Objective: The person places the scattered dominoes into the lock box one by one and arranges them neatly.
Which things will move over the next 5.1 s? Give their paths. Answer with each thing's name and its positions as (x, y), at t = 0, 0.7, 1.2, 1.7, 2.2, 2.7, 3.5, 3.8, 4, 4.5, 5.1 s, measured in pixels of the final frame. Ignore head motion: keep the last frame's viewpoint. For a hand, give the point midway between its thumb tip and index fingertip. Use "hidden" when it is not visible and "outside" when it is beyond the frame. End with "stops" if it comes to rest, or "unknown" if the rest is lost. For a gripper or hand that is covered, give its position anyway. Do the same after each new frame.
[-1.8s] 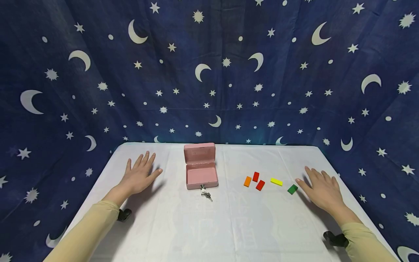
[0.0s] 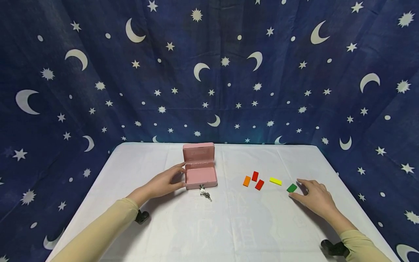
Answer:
green domino: (291, 188) (292, 188) (292, 188) (292, 188) (292, 188) (292, 188) (292, 186) (288, 175) (277, 170) (247, 166) (224, 165)
right hand: (297, 189) (297, 192) (297, 192) (297, 192) (298, 191) (298, 190) (297, 189) (291, 177) (280, 172) (251, 168) (227, 167)

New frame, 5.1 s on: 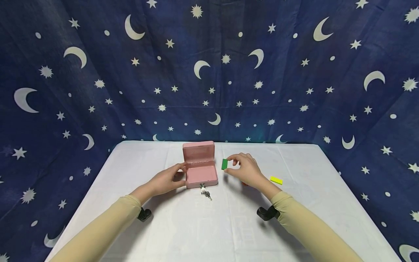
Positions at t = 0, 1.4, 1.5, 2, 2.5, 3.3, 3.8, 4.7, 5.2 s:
green domino: (225, 164) (195, 169) (193, 170) (191, 173) (189, 175) stops
right hand: (227, 166) (197, 170) (196, 171) (192, 175) (191, 176) (190, 178) (189, 177) (201, 172) (220, 172)

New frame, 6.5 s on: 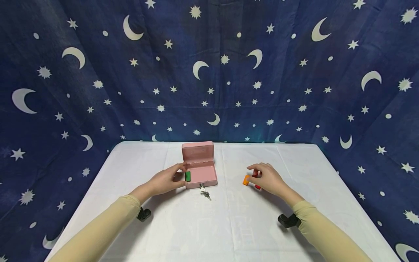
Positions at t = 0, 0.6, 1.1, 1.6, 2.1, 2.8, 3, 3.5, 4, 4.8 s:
right hand: (249, 175) (265, 178) (275, 181) (282, 182) (284, 183) (279, 185) (276, 182) stops

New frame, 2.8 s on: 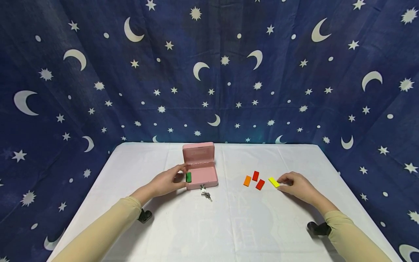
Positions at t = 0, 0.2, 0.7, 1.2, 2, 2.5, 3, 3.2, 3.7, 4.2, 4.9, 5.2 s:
yellow domino: (274, 182) (274, 182) (274, 182) (273, 182) (273, 182) (273, 182) (274, 182) (273, 179) (260, 171) (240, 170) (221, 169) (213, 169)
right hand: (280, 186) (277, 183) (276, 184) (277, 184) (277, 184) (277, 184) (277, 184) (277, 181) (263, 174) (244, 172) (224, 171) (216, 171)

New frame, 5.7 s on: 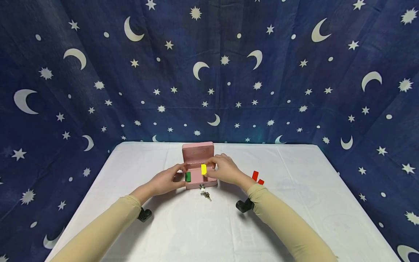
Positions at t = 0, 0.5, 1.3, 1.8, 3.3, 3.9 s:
yellow domino: (204, 169) (196, 172) (193, 175) stops
right hand: (207, 170) (199, 173) (195, 176) stops

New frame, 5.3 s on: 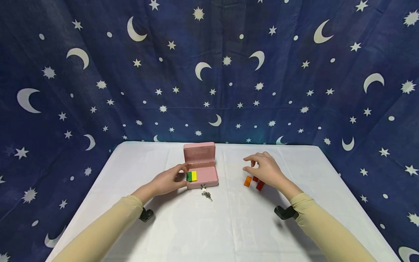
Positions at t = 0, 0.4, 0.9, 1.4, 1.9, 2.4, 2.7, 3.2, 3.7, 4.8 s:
red domino: (260, 185) (260, 185) (260, 185) (261, 184) (260, 184) (260, 184) (262, 184) (262, 184) (262, 184) (259, 175)
right hand: (245, 166) (259, 180) (264, 187) (264, 186) (264, 188) (265, 188) (266, 187) (266, 186) (266, 186) (263, 177)

